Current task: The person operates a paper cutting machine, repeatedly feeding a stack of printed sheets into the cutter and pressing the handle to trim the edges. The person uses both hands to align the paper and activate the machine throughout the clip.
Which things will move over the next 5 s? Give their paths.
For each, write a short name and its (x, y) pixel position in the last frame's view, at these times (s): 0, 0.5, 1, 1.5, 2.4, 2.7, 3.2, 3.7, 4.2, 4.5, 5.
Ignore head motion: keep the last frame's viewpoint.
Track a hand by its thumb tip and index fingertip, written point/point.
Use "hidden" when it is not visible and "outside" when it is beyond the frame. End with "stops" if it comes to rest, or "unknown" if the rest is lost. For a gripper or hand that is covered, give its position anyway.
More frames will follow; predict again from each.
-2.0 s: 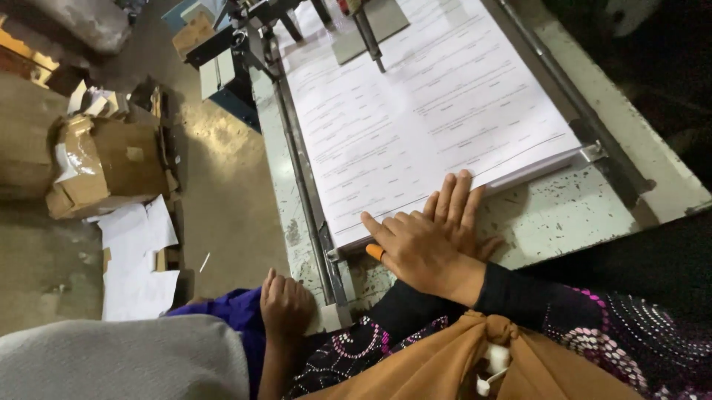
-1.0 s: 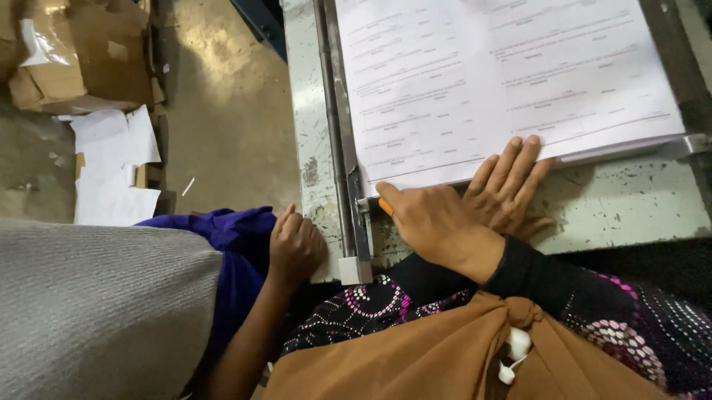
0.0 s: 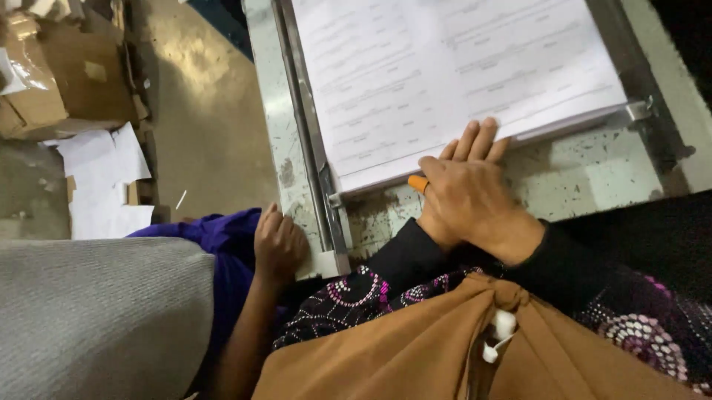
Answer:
right hand: (410, 195)/(396, 167) (433, 221)/(429, 207) (440, 221)/(435, 211) (441, 219)/(435, 210) (440, 218)/(436, 209) (440, 217)/(436, 208) (392, 227)/(364, 196) (383, 227)/(356, 180) (376, 230)/(355, 183) (378, 227)/(356, 180) (387, 212)/(372, 171)

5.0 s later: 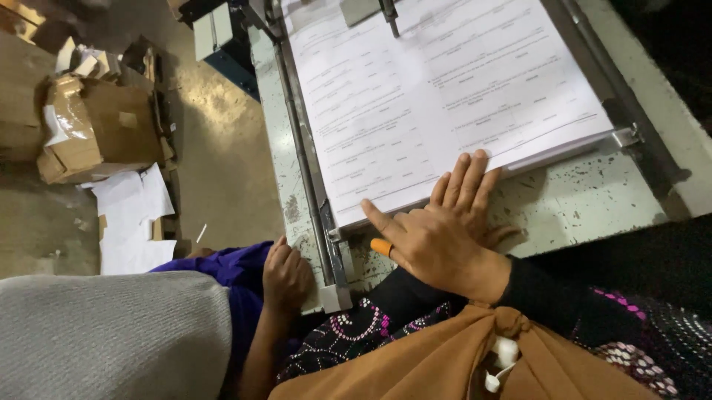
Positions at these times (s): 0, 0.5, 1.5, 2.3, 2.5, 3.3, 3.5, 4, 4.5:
right hand: (380, 242)/(362, 204) (417, 205)/(448, 160) (433, 194)/(436, 186) (396, 263)/(393, 249) stops

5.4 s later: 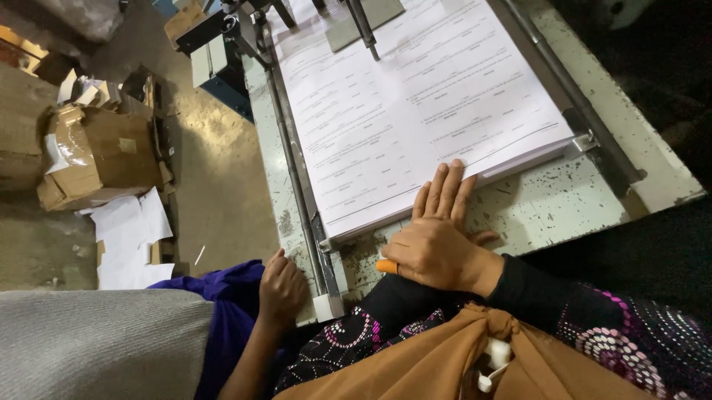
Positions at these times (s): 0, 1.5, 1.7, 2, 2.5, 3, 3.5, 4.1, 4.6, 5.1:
stack of printed paper sheets: (407, 107) (409, 100) (418, 98) (419, 95) (421, 93) (419, 92) (421, 93) (419, 92) stops
left hand: (282, 253)/(276, 277) (310, 253)/(304, 265) (496, 232)/(470, 179) (507, 227)/(483, 174) (507, 226)/(483, 172) (507, 226)/(483, 171) (509, 225)/(485, 169) (505, 225)/(502, 174) (507, 225)/(486, 171) (508, 226)/(495, 171)
right hand: (387, 259)/(383, 250) (560, 126)/(580, 56) (556, 136)/(578, 58) (547, 136)/(583, 59) (548, 134)/(581, 61) (552, 133)/(585, 58) (555, 130)/(583, 58) (550, 135)/(585, 61) stops

